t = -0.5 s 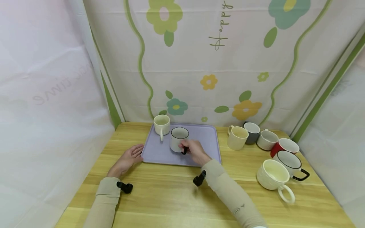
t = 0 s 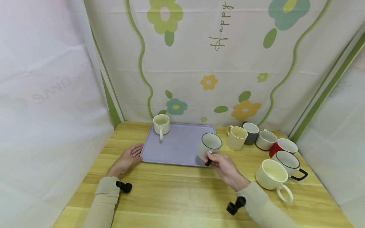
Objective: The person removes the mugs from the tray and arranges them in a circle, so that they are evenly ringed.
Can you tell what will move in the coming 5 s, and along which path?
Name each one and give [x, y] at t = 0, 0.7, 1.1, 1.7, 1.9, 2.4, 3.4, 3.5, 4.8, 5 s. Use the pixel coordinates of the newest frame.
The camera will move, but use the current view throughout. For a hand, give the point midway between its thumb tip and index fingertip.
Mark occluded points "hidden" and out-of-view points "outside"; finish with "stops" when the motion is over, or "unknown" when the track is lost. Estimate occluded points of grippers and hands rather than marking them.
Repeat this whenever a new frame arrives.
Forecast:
white mug with black rim and handle: [210, 146] [243, 165] [248, 167] stops
small cream mug: [161, 124] [161, 124] [161, 124] [161, 124] [161, 124] [161, 124] [161, 124] [161, 124] [180, 143] [195, 141]
right hand: [206, 156] [235, 176] [239, 176] [240, 174] [241, 176] [237, 170] [162, 136] [160, 136] [171, 151] [184, 149]

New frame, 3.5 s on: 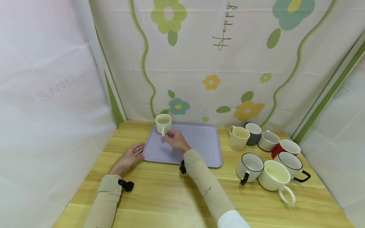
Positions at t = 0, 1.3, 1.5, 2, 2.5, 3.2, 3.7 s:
small cream mug: [164, 124] [182, 142] [197, 141] [228, 144] [236, 148] stops
right hand: [162, 135] [173, 150] [186, 148] [213, 147] [221, 147] [222, 149] [222, 151]

